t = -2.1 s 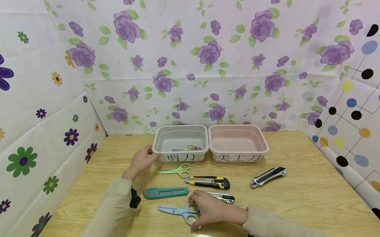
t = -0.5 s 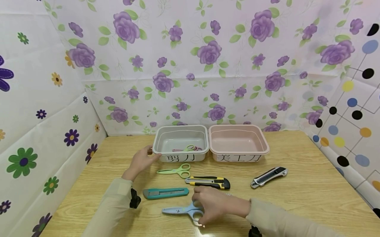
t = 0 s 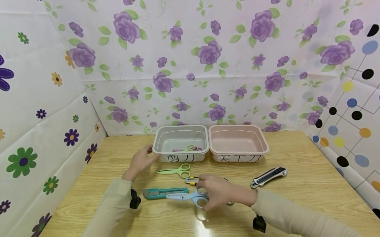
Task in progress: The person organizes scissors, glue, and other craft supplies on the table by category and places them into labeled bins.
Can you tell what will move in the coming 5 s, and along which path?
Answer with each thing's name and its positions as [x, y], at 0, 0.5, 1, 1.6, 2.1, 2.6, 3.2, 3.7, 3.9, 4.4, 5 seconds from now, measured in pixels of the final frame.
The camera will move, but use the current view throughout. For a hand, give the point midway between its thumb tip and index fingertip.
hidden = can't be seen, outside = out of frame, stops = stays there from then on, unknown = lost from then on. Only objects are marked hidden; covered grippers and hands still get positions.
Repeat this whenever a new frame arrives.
light blue scissors: [188, 197] [195, 176] [194, 163] [194, 152] [192, 145] [191, 143] [191, 143] [191, 144] [192, 145] [189, 145] [177, 147]
right hand: [197, 196] [203, 177] [203, 165] [201, 153] [198, 147] [197, 144] [196, 143] [194, 143] [195, 142] [191, 140] [189, 144]

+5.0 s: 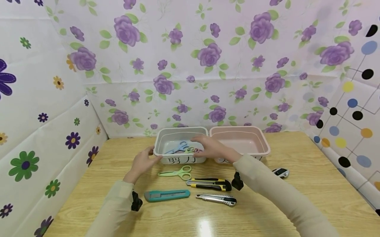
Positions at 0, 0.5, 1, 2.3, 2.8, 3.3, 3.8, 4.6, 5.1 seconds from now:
light green scissors: [177, 173] [177, 173] [177, 173] [177, 173] [177, 173] [176, 174] [176, 176] [181, 177] [185, 174]
right hand: [190, 146] [192, 157] [191, 165] [184, 172] [183, 173] [183, 177] [184, 177] [190, 177] [195, 173]

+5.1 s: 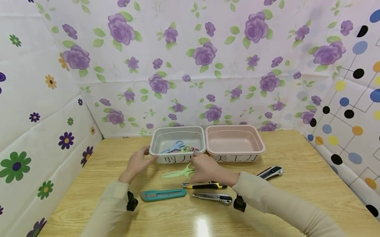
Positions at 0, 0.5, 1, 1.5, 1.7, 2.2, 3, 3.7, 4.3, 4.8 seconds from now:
light green scissors: [180, 173] [184, 157] [186, 151] [186, 145] [185, 145] [185, 144] [186, 146] [180, 149] stops
right hand: [191, 172] [193, 157] [194, 149] [193, 144] [192, 142] [191, 143] [191, 144] [185, 142] [197, 146] [217, 152]

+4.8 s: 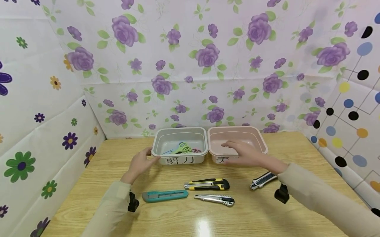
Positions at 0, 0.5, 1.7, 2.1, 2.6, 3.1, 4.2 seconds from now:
wide black and silver utility knife: [267, 178] [267, 178] [267, 178] [267, 178] [264, 179] [259, 177] [250, 154]
right hand: [220, 153] [237, 157] [263, 167] [264, 172] [262, 179] [259, 178] [251, 155]

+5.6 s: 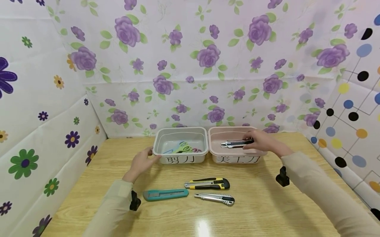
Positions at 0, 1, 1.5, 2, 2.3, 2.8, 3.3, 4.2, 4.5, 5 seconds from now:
wide black and silver utility knife: [238, 143] [236, 144] [236, 148] [235, 149] [236, 153] stops
right hand: [239, 145] [237, 147] [238, 148] [237, 149] [235, 144] [227, 145] [221, 161] [218, 194] [218, 197] [218, 198]

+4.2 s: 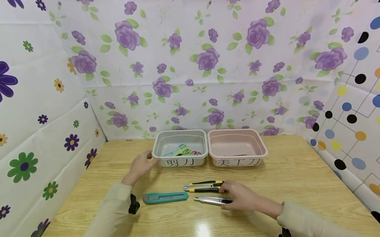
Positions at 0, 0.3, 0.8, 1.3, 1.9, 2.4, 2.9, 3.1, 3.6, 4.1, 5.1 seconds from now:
slim silver utility knife with black grip: [214, 201] [214, 201] [215, 201] [214, 201] [216, 200] [223, 194] [228, 172] [229, 166] [234, 154] [236, 150] [239, 143]
right hand: [217, 197] [217, 200] [217, 201] [216, 200] [220, 196] [227, 191] [233, 171] [231, 165] [237, 154] [238, 149] [240, 143]

